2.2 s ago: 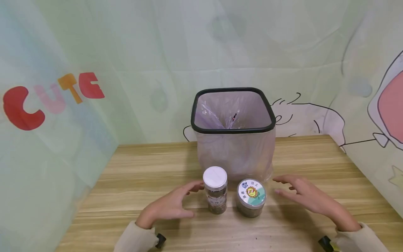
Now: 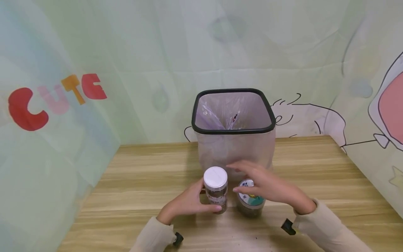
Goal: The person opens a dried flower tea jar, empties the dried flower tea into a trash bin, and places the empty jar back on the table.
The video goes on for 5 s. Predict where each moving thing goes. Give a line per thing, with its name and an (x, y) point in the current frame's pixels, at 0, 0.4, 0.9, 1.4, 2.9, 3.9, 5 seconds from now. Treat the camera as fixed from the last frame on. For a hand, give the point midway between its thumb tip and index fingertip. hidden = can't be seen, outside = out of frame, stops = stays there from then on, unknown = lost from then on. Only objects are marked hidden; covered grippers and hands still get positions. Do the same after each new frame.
white round jar lid: (215, 177) (216, 178) (215, 178) (215, 178) (225, 177) (232, 179) (234, 181)
left hand: (211, 190) (211, 188) (212, 189) (212, 190) (215, 195) stops
right hand: (223, 177) (213, 178) (205, 178) (203, 179) (212, 180) (216, 178) (217, 185)

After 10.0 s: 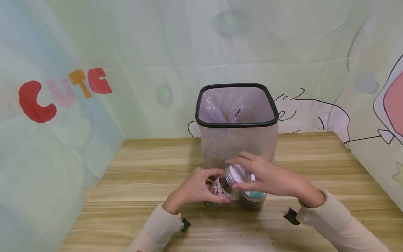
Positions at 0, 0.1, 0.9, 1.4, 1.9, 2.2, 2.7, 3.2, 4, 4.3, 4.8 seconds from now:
white round jar lid: (238, 174) (238, 175) (242, 175) (247, 173) (259, 171) (269, 172) (283, 179) (287, 189) (288, 195) stops
right hand: (222, 174) (222, 175) (227, 179) (232, 174) (244, 172) (252, 173) (266, 180) (271, 189) (271, 196) (270, 195) (272, 175)

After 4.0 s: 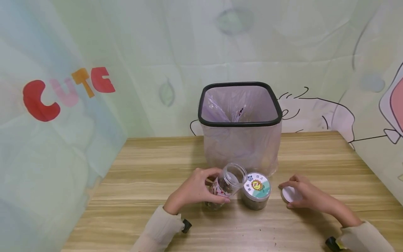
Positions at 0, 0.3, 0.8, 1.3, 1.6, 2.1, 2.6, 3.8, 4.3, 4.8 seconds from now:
clear plastic flower tea jar: (225, 185) (225, 186) (222, 186) (221, 185) (221, 184) (220, 184) (218, 183) (184, 156) (179, 137) (183, 118)
left hand: (220, 188) (219, 188) (217, 188) (216, 187) (216, 186) (215, 186) (213, 185) (181, 155) (176, 137) (179, 121)
right hand: (273, 195) (273, 195) (275, 175) (275, 149) (274, 130) (262, 110) (259, 113) stops

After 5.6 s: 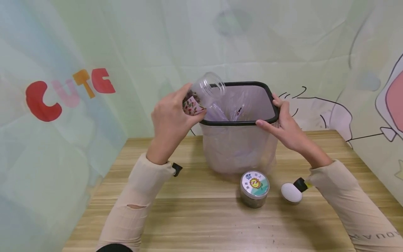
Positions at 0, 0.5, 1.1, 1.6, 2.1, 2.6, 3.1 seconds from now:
clear plastic flower tea jar: (199, 97) (206, 95) (207, 92) stops
left hand: (193, 100) (200, 94) (204, 91) (204, 88) (205, 87) (202, 81) (204, 82)

